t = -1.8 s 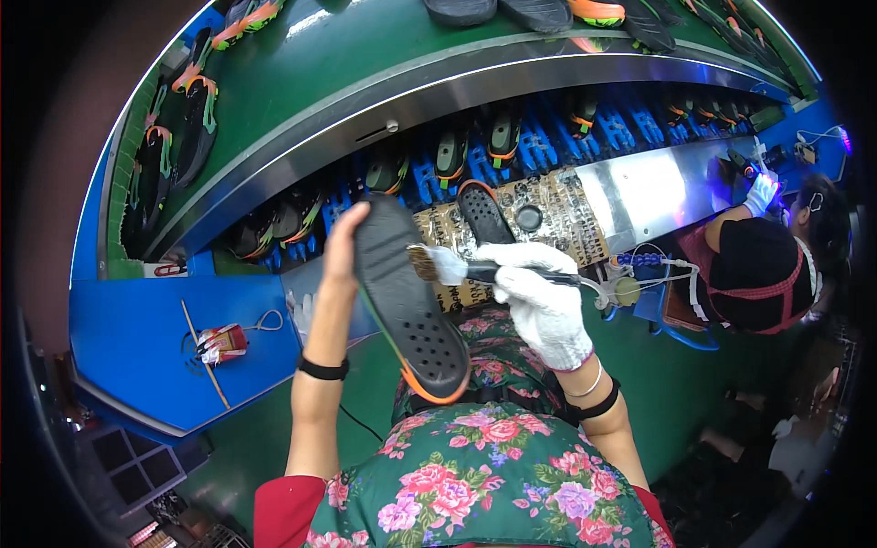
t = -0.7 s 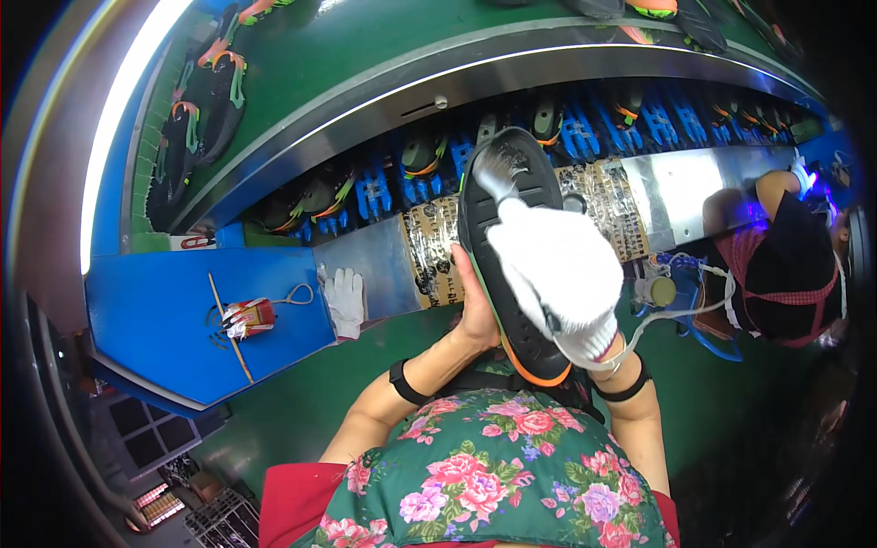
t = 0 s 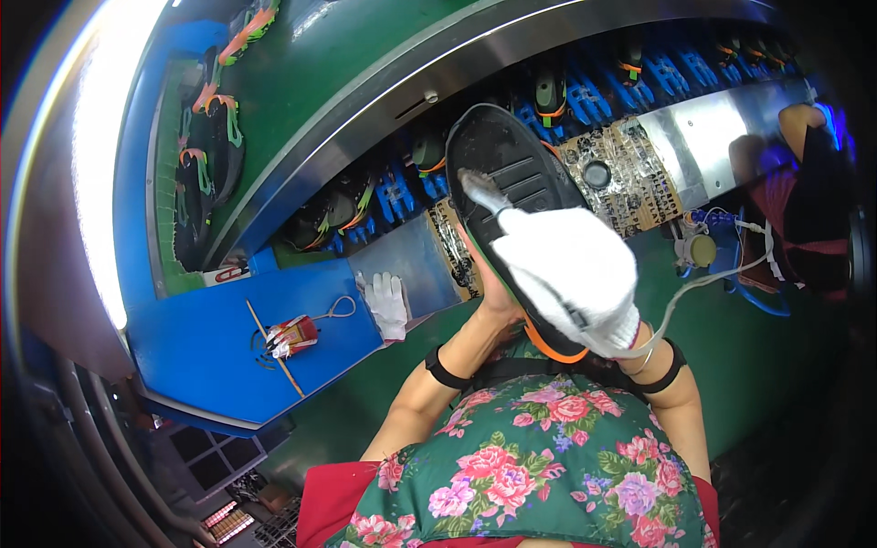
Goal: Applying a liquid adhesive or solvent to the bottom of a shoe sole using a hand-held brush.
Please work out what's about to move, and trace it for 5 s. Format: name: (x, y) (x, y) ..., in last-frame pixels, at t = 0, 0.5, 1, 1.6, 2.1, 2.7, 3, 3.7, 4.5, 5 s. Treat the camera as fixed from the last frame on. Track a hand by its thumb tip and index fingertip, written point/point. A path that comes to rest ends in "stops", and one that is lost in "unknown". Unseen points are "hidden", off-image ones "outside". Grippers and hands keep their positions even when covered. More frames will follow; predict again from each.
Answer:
black shoe sole with orange and green trim: (515, 222) (489, 216) (478, 211) (453, 198) (433, 185) (425, 180) (423, 177) (437, 171) (459, 156) (467, 154)
glue brush with feed tube: (510, 216) (492, 267) (507, 265) (515, 277) (519, 288) (528, 289) (532, 288) (536, 277) (534, 289) (544, 276)
left hand: (465, 242)/(537, 217) (433, 235)/(523, 203) (414, 218)/(516, 202) (396, 217)/(500, 197) (381, 211)/(481, 184) (416, 203)/(485, 180) (414, 206)/(486, 179) (385, 193)/(487, 164) (444, 178)/(509, 169) (408, 170)/(513, 155)
right hand: (529, 302)/(510, 271) (528, 287)/(511, 269) (530, 303)/(506, 288) (534, 314)/(519, 300) (537, 313)/(533, 301) (547, 305)/(544, 294) (548, 312)/(546, 300) (551, 300)/(550, 290) (550, 319)/(548, 310) (557, 304)/(556, 292)

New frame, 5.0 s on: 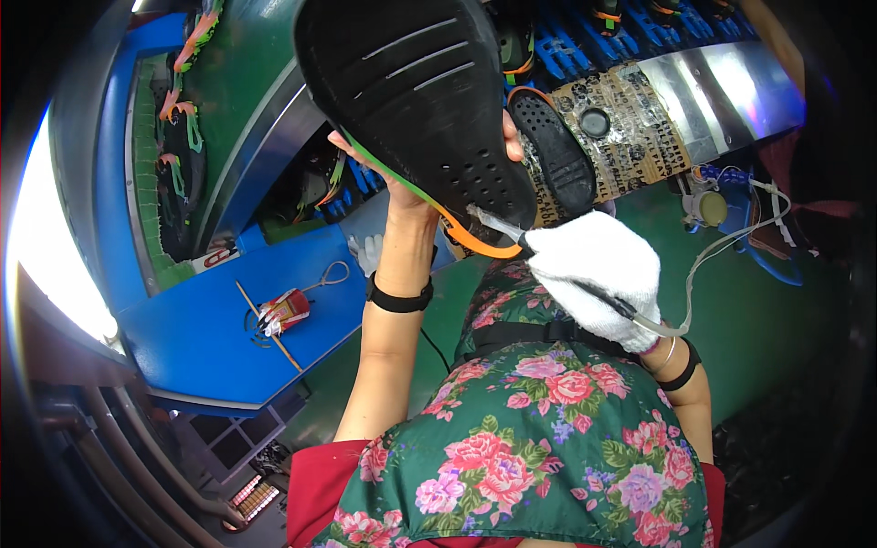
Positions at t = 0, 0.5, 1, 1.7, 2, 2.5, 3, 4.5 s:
black shoe sole with orange and green trim: (425, 110) (477, 126) (538, 151) (518, 154) (480, 178) (466, 187) (496, 195) (407, 145)
glue brush with feed tube: (529, 244) (514, 258) (510, 261) (540, 178) (531, 187) (493, 229) (442, 178) (456, 273)
left hand: (357, 136)/(483, 105) (350, 117)/(511, 79) (460, 103)/(542, 134) (510, 166)/(536, 156) (452, 193)/(480, 173) (432, 221)/(496, 195) (449, 217)/(528, 185) (366, 171)/(464, 101)
right hand: (545, 275)/(541, 263) (536, 289)/(515, 280) (542, 292)/(514, 286) (555, 170)/(533, 139) (540, 180)/(520, 159) (515, 230)/(497, 229) (490, 248)/(431, 222) (486, 295)/(471, 286)

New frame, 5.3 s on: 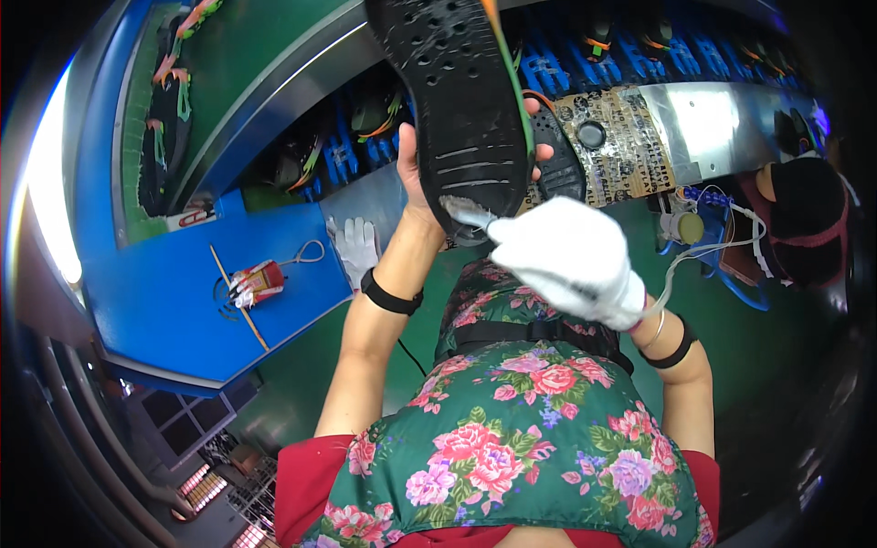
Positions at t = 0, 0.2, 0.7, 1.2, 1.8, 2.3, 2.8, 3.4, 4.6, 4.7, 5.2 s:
black shoe sole with orange and green trim: (466, 103) (484, 119) (544, 107) (508, 103) (518, 139) (514, 92) (478, 107) (217, 43) stops
glue brush with feed tube: (499, 229) (491, 265) (497, 229) (498, 254) (573, 82) (503, 200) (522, 260) (523, 204) (591, 204) (594, 205) (615, 180)
black shoe sole with orange and green trim: outside outside outside outside outside outside outside outside outside outside (387, 175)
left hand: (377, 124)/(493, 80) (390, 119)/(515, 97) (449, 117)/(503, 117) (421, 94)/(517, 86) (459, 136)/(530, 134) (429, 98)/(497, 89) (405, 114)/(479, 99) (224, 104)/(269, 45) outside outside (278, 108)/(305, 99)
right hand: (515, 266)/(503, 254) (517, 293)/(506, 276) (519, 268)/(509, 255) (518, 270)/(512, 254) (585, 108)/(577, 85) (534, 234)/(516, 224) (543, 266)/(536, 249) (535, 207)/(528, 188) (597, 208)/(595, 192) (604, 209)/(601, 193) (637, 188)/(629, 164)

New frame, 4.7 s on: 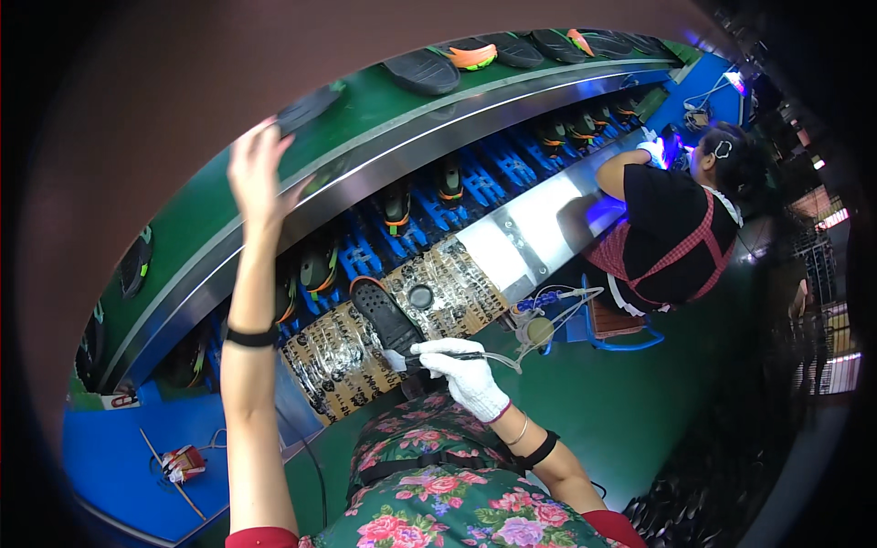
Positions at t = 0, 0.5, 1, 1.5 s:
glue brush with feed tube: (418, 360) (411, 343) (328, 357) (310, 330)
black shoe sole with orange and green trim: (307, 110) (256, 379) (351, 410) (325, 380)
left hand: (273, 130)/(268, 117) (174, 322)/(192, 314) (297, 386)/(376, 380) (288, 378)/(344, 341)
right hand: (427, 361)/(422, 349) (430, 342)/(418, 327) (344, 366)/(333, 344) (332, 356)/(320, 343)

